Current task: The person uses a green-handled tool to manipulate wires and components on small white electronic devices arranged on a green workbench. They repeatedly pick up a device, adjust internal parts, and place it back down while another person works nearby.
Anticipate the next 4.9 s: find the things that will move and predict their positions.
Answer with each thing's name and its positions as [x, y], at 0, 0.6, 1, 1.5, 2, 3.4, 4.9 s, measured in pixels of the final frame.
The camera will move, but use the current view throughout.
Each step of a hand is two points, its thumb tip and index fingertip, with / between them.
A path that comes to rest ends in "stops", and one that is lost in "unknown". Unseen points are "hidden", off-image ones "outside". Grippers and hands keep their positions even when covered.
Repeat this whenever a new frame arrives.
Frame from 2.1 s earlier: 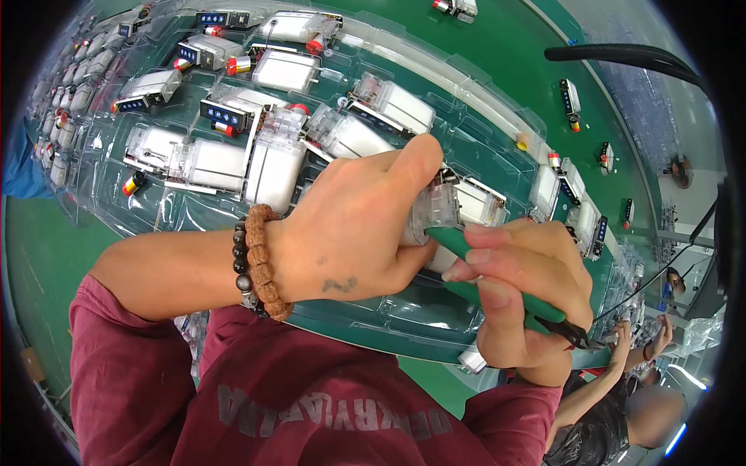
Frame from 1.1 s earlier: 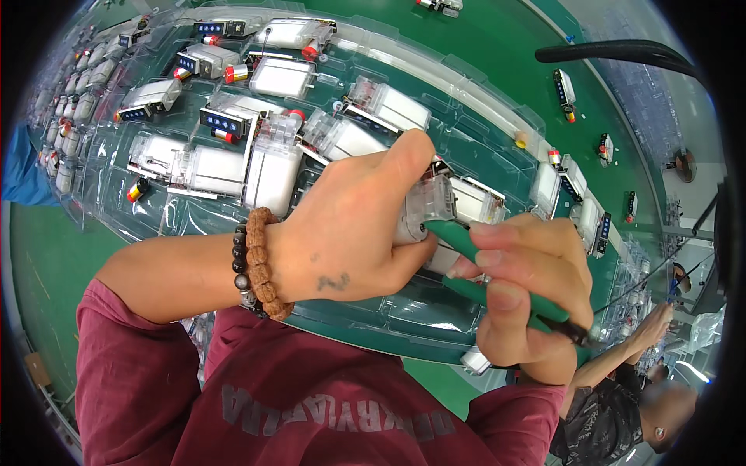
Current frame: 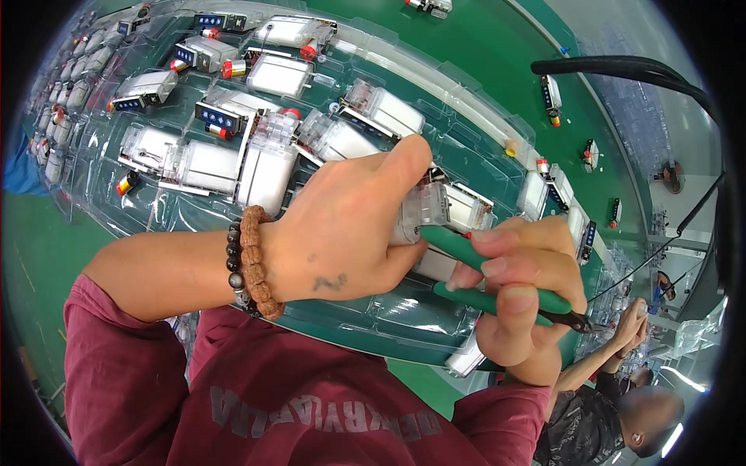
green-handled cutting pliers: [513, 285] [499, 302] [524, 284] [521, 281] [538, 291] [534, 290] [548, 272]
white device with clear casing: [422, 207] [431, 215] [435, 218] [437, 215] [445, 224] [456, 214] [461, 216]
left hand: [408, 234]/[413, 174] [411, 238]/[418, 182] [414, 242]/[420, 181] [418, 241]/[429, 176] [420, 248]/[438, 181] [427, 232]/[435, 172] [433, 239]/[442, 179]
right hand: [491, 286]/[488, 267] [456, 288]/[461, 269] [521, 289]/[496, 264] [511, 295]/[499, 268] [529, 289]/[499, 268] [518, 298]/[500, 265] [544, 273]/[518, 248]

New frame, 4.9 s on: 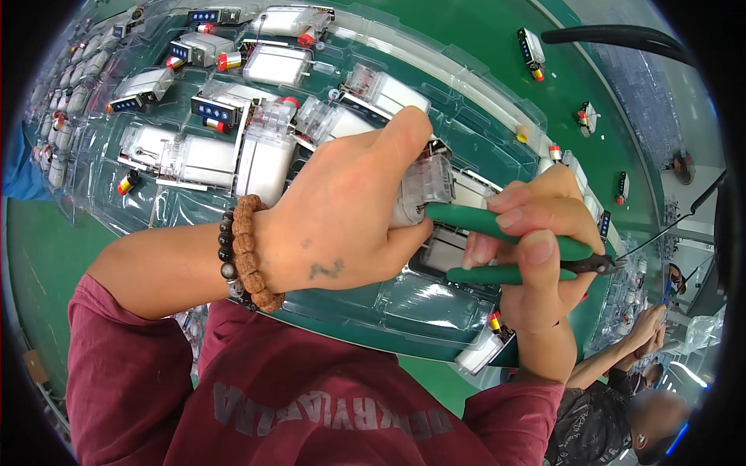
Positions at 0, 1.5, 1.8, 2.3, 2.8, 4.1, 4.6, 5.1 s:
green-handled cutting pliers: [530, 249] [639, 278] [654, 268] [684, 267] [654, 267] [547, 283] [509, 296] [473, 311]
white device with clear casing: [422, 186] outside outside outside stops
white device with clear casing: [530, 49] [530, 49] [530, 49] [540, 15] [503, 97] [404, 197] [403, 210] [401, 209]
left hand: [414, 216]/[414, 152] [414, 19]/outside [475, 29]/[510, 16] [505, 37]/[512, 25] [456, 233]/[499, 126] [402, 272]/[444, 179] [405, 261]/[440, 190] [381, 257]/[442, 172]
right hand: [521, 250]/[499, 222] [665, 276]/[633, 228] [665, 257]/[641, 224] [717, 272]/[690, 227] [656, 219]/[626, 197] [473, 225]/[490, 192] [443, 236]/[448, 215] [442, 253]/[433, 216]

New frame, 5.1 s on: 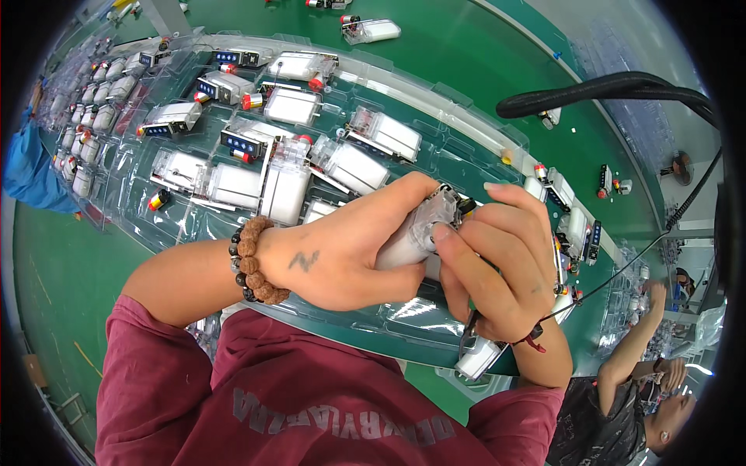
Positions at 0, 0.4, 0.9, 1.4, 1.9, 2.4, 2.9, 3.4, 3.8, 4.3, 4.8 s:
green-handled cutting pliers: [476, 312] [472, 313] [465, 294] [467, 292] [456, 300] [459, 295] [547, 267] [518, 270] [505, 277] [495, 283] [491, 288]
white device with clear casing: [417, 232] [414, 234] [412, 225] [415, 219] [415, 216] [413, 212] [416, 207] [420, 218] [420, 215] [419, 218] [415, 211]
left hand: [400, 272]/[448, 201] [398, 268]/[448, 202] [400, 253]/[424, 206] [397, 254]/[424, 191] [404, 251]/[419, 190] [403, 247]/[416, 186] [404, 246]/[418, 186] [403, 252]/[430, 185] [403, 251]/[424, 186] [405, 251]/[416, 188] [401, 242]/[408, 180]
right hand: [450, 267]/[441, 237] [443, 271]/[434, 239] [434, 264]/[423, 235] [427, 263]/[426, 228] [427, 269]/[421, 238] [425, 267]/[421, 230] [537, 256]/[518, 221] [579, 254]/[511, 252] [536, 299]/[499, 264] [468, 291]/[468, 269] [476, 299]/[472, 270]

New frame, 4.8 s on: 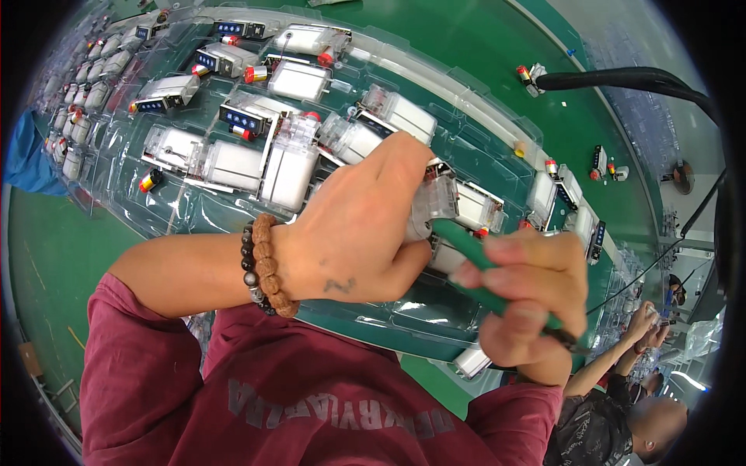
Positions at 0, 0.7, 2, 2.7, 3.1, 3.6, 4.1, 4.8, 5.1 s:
green-handled cutting pliers: [507, 291] [522, 274] [506, 293] [520, 269] [504, 301] [522, 274] [523, 282] [509, 286] [509, 292]
white device with clear casing: [432, 203] [434, 224] [437, 216] [429, 214] [438, 222] [427, 216] [430, 217] [421, 219] [420, 207]
left hand: [407, 231]/[420, 165] [402, 244]/[421, 184] [403, 243]/[414, 188] [400, 237]/[414, 181] [404, 245]/[419, 191] [405, 243]/[430, 181] [402, 242]/[428, 184] [401, 245]/[425, 186] [396, 225]/[433, 172]
right hand: [490, 301]/[489, 272] [527, 265]/[486, 263] [471, 290]/[466, 271] [536, 255]/[494, 255] [492, 293]/[467, 275] [542, 267]/[500, 262] [546, 284]/[504, 271] [501, 278]/[470, 263] [498, 285]/[481, 271]

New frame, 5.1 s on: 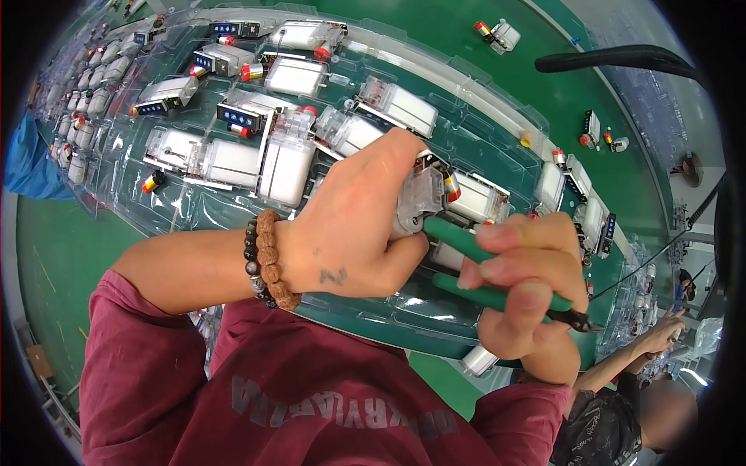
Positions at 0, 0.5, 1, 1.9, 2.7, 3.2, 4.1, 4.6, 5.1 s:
green-handled cutting pliers: [511, 285] [499, 283] [492, 291] [505, 276] [538, 281] [512, 284] [520, 282] [560, 287] [626, 281]
white device with clear casing: [420, 198] [420, 199] [422, 201] [427, 202] [431, 212] [431, 209] [436, 217] [434, 207] [453, 266]
left hand: [395, 218]/[431, 162] [398, 225]/[426, 164] [396, 226]/[429, 160] [396, 228]/[425, 163] [400, 234]/[413, 179] [403, 235]/[417, 177] [402, 232]/[433, 180] [411, 229]/[429, 160] [426, 311]/[479, 145]
right hand: [499, 278]/[481, 264] [480, 287]/[471, 266] [468, 291]/[463, 271] [510, 274]/[481, 264] [561, 272]/[513, 270] [511, 287]/[482, 265] [535, 273]/[494, 263] [585, 272]/[547, 267] [670, 267]/[627, 250]

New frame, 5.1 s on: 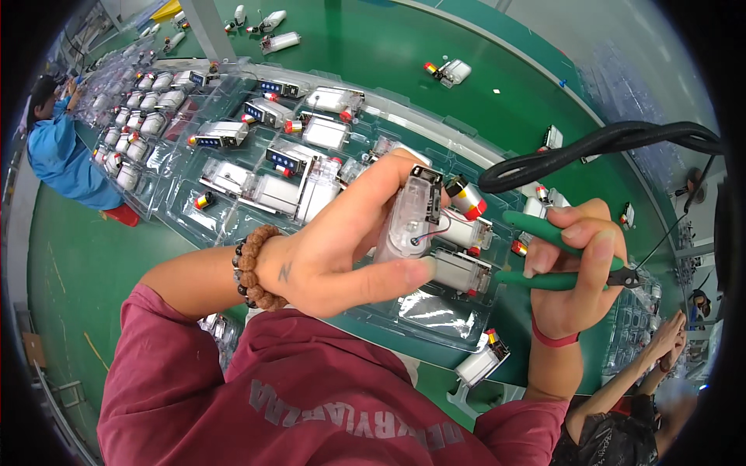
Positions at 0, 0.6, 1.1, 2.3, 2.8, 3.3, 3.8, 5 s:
green-handled cutting pliers: [571, 259] [556, 246] [546, 246] [544, 231] [552, 233] [517, 252] [506, 261] [485, 270]
white device with clear casing: [409, 219] [364, 60] hidden [359, 60] stops
white device with clear casing: [453, 72] [453, 72] [453, 72] [502, 159] [439, 212] [426, 225] [435, 228] [437, 226]
left hand: [411, 277]/[440, 176] [374, 77]/[349, 43] [410, 65]/[392, 22] [480, 170]/[493, 79] [451, 225]/[459, 198] [430, 248]/[440, 203] [431, 254]/[436, 196] [420, 252]/[427, 204]
right hand: [609, 240]/[567, 236] [566, 220]/[535, 223] [533, 227]/[515, 230] [528, 193]/[501, 176] [512, 215]/[511, 190] [478, 242]/[471, 217] [460, 239]/[466, 222] [450, 240]/[451, 228]

